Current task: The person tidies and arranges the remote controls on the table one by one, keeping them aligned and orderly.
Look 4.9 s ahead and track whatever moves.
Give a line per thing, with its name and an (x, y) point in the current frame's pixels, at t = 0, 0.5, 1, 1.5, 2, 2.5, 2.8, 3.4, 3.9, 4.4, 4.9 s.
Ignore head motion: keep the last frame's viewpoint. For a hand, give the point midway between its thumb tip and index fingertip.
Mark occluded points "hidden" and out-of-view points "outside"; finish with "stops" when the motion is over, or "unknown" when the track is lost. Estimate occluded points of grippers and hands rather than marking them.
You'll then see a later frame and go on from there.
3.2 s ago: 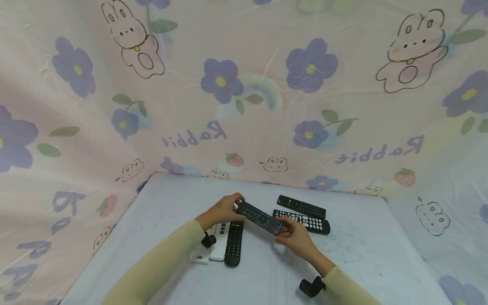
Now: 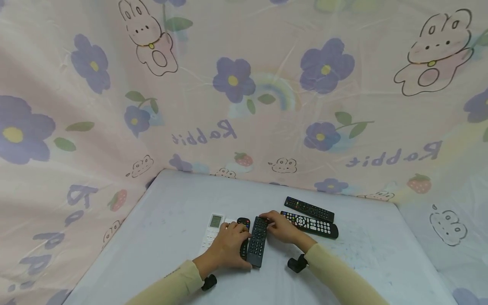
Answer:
left hand: (254, 253) (255, 254) (254, 254) (258, 246) (263, 231) (265, 224) (267, 221) (279, 217) (285, 215) stops
right hand: (266, 223) (262, 224) (260, 225) (265, 224) (298, 228) (317, 228) (321, 228) (326, 228) (334, 228) (338, 227) (338, 231)

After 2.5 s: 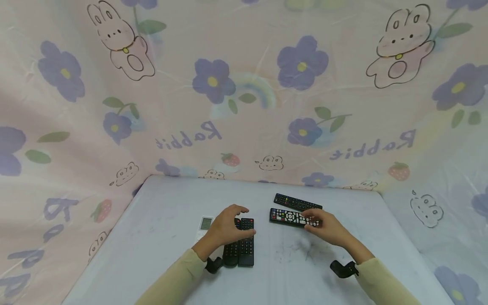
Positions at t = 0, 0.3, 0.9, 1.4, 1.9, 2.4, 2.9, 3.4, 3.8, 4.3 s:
left hand: (254, 222) (256, 220) (267, 214) (273, 212) (273, 212) (273, 213) stops
right hand: (305, 223) (309, 222) (314, 221) (321, 221) (326, 220) (326, 223) stops

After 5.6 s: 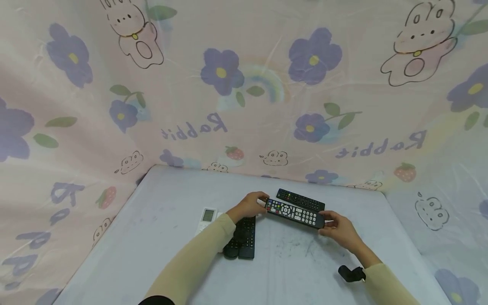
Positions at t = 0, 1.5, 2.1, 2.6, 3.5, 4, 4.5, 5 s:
black remote with white buttons: (295, 213) (287, 216) (280, 221) (274, 223) (266, 230) (264, 232) stops
left hand: (271, 206) (266, 200) (264, 198) (264, 201) (264, 206) stops
right hand: (322, 223) (307, 233) (294, 240) (285, 243) (272, 252) (268, 253) (268, 254) (270, 251)

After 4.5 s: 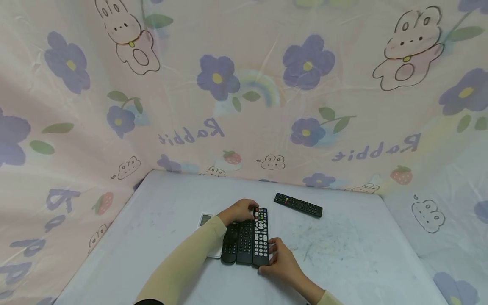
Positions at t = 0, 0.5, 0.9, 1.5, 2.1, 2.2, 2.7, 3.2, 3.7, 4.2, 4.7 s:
left hand: (259, 214) (261, 211) (264, 201) (276, 195) (280, 197) (280, 198) (280, 200) (281, 200) (279, 198) (278, 192) (278, 193)
right hand: (265, 259) (268, 255) (284, 241) (315, 213) (319, 212) (319, 212) (320, 213) (319, 214) (318, 216) (312, 219) (306, 223)

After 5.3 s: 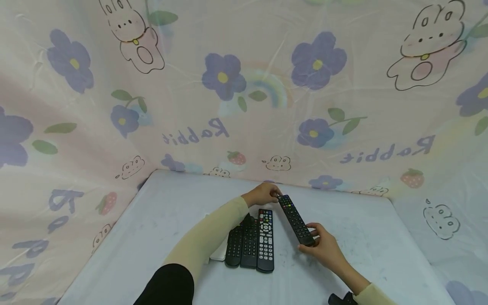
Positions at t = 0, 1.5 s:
slim black remote with colored buttons: (296, 220) (283, 238)
left hand: (283, 200) (281, 214)
right hand: (306, 239) (289, 258)

